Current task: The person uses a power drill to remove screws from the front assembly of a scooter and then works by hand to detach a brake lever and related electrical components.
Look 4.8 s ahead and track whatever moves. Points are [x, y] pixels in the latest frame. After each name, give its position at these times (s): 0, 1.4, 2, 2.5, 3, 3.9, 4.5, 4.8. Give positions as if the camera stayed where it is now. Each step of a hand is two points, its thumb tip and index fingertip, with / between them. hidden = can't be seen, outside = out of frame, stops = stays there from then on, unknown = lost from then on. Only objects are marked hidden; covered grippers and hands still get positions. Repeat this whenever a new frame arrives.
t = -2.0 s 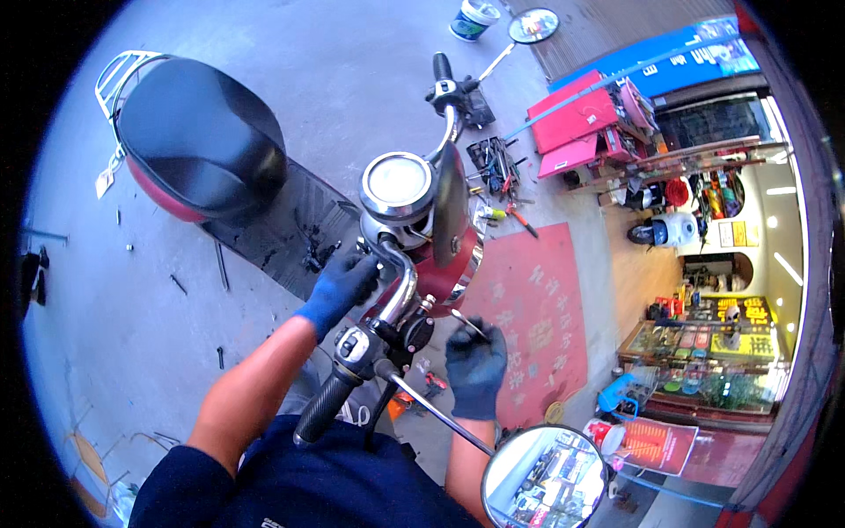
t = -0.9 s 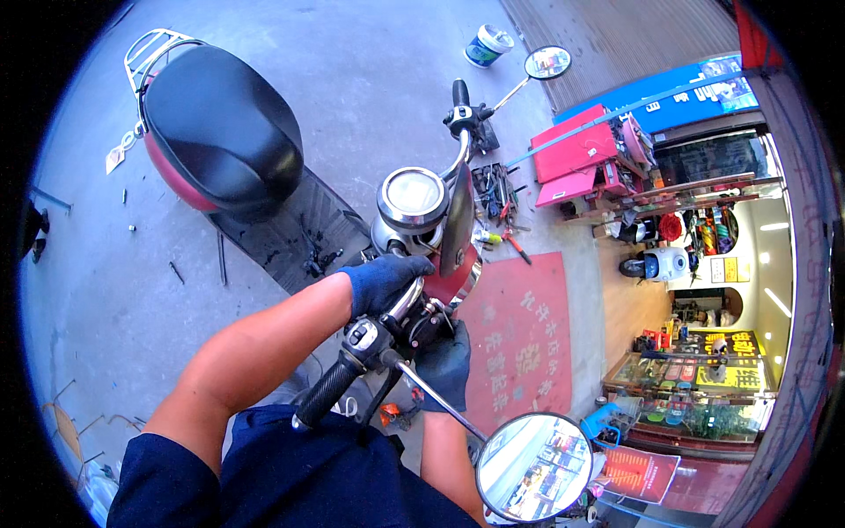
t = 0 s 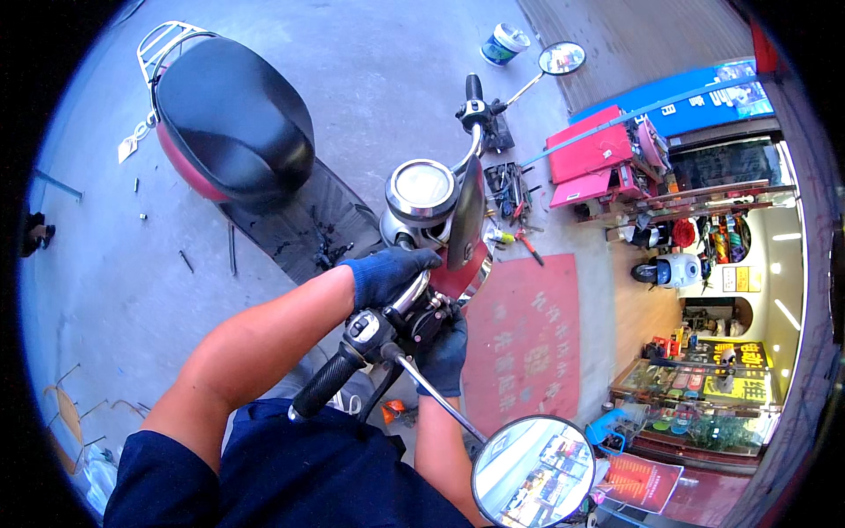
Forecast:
small metal wrench: [456, 312] [444, 317] [458, 305] [428, 307] [441, 307] [415, 303] [422, 304] [431, 305]
left hand: [440, 261]/[445, 273] [430, 262]/[427, 272] [434, 274]/[431, 271] [423, 264]/[422, 277] [427, 271]/[422, 268] [419, 269]/[414, 281] [421, 270]/[415, 277] [429, 270]/[421, 269]
right hand: [461, 308]/[451, 301] [462, 342]/[453, 328] [474, 330]/[474, 319] [437, 331]/[433, 315] [457, 334]/[455, 316] [412, 316]/[410, 298] [420, 321]/[422, 305] [430, 333]/[429, 312]

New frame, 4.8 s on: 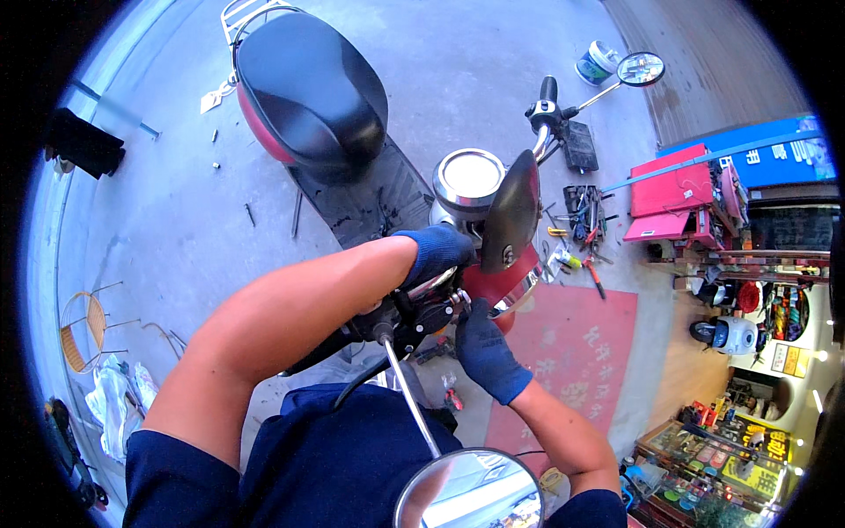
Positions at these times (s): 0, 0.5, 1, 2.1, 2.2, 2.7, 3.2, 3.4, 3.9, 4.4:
small metal wrench: [467, 304] hidden hidden hidden [480, 340] [417, 372] hidden hidden hidden hidden
black and red cordless drill with long bit: [434, 350] [434, 350] [434, 350] [434, 350] [434, 350] [434, 350] [450, 373] [514, 425] [617, 420] [620, 415]
left hand: [470, 265]/[463, 263] [483, 260]/[477, 257] [486, 252]/[478, 257] [470, 258]/[476, 254] [410, 236]/[417, 226] [411, 260]/[405, 242] [415, 273]/[403, 258] [426, 269]/[421, 252] [463, 298]/[494, 291] [463, 302]/[486, 308]
right hand: [460, 331]/[464, 310] [478, 338]/[474, 319] [474, 343]/[466, 322] [466, 340]/[470, 331] [461, 362]/[460, 359] [407, 366]/[410, 372] [444, 384]/[439, 386] [517, 439]/[515, 432] [577, 445]/[597, 420] [590, 455]/[623, 411]

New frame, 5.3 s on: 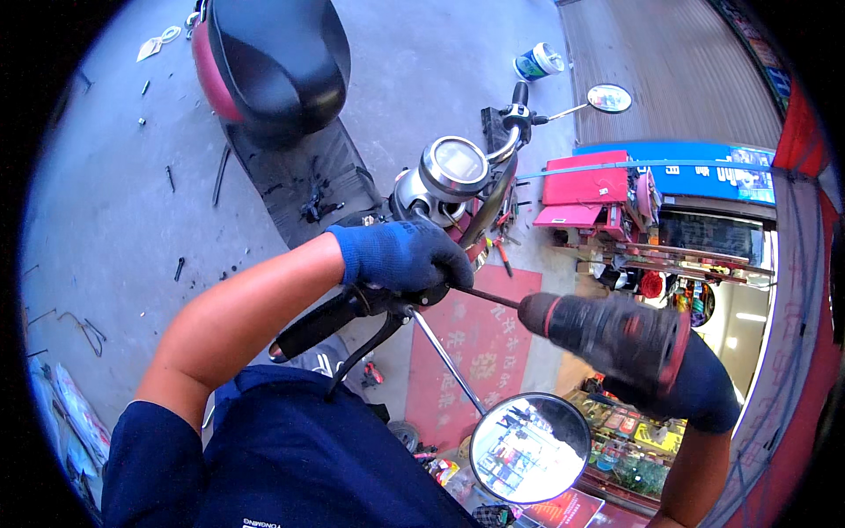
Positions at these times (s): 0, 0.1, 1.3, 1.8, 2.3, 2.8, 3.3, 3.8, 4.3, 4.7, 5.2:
black and red cordless drill with long bit: [610, 337] [609, 325] [594, 279] [596, 287] [594, 279] [582, 332] [573, 323] [565, 342] [557, 310] [565, 319] [564, 309]
left hand: [435, 269]/[458, 276] [431, 264]/[457, 270] [427, 274]/[439, 267] [430, 275]/[440, 265] [434, 275]/[435, 263] [431, 185]/[433, 185] [409, 285]/[420, 284] [409, 286]/[419, 284] [410, 289]/[420, 285] stops
right hand: [617, 381]/[609, 336] [617, 376]/[608, 332] [609, 360]/[613, 295] [612, 361]/[616, 296] [613, 360]/[615, 298] [596, 410]/[606, 356] [591, 393]/[597, 336] [592, 395]/[598, 335] [594, 398]/[604, 333] [594, 400]/[604, 335] [589, 393]/[599, 327]

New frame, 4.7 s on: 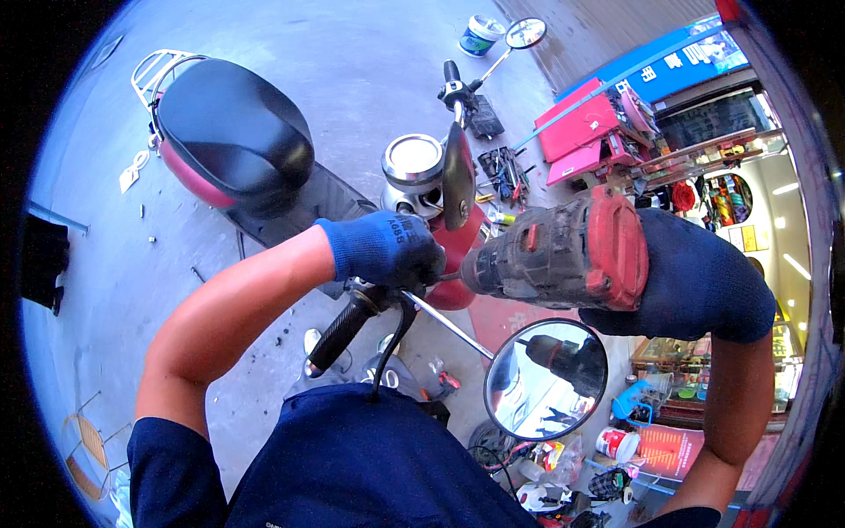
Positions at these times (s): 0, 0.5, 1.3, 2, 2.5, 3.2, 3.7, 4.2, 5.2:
black and red cordless drill with long bit: [562, 253] [560, 245] [549, 240] [538, 376] [400, 400] [434, 381] [427, 380] stops
left hand: [408, 283]/[418, 276] [410, 285]/[417, 276] [408, 285]/[416, 278] [379, 196]/[376, 206] [391, 294]/[369, 286] [378, 276]/[355, 271] [259, 248]/[269, 251] [302, 265]/[302, 262] [290, 331]/[287, 332]
right hand: [592, 318]/[580, 247] [585, 313]/[571, 241] [576, 321]/[575, 236] [531, 386]/[528, 390] [406, 410]/[407, 406] [409, 389]/[410, 386] [462, 306]/[459, 283] [412, 313]/[427, 291] [483, 376]/[482, 374]

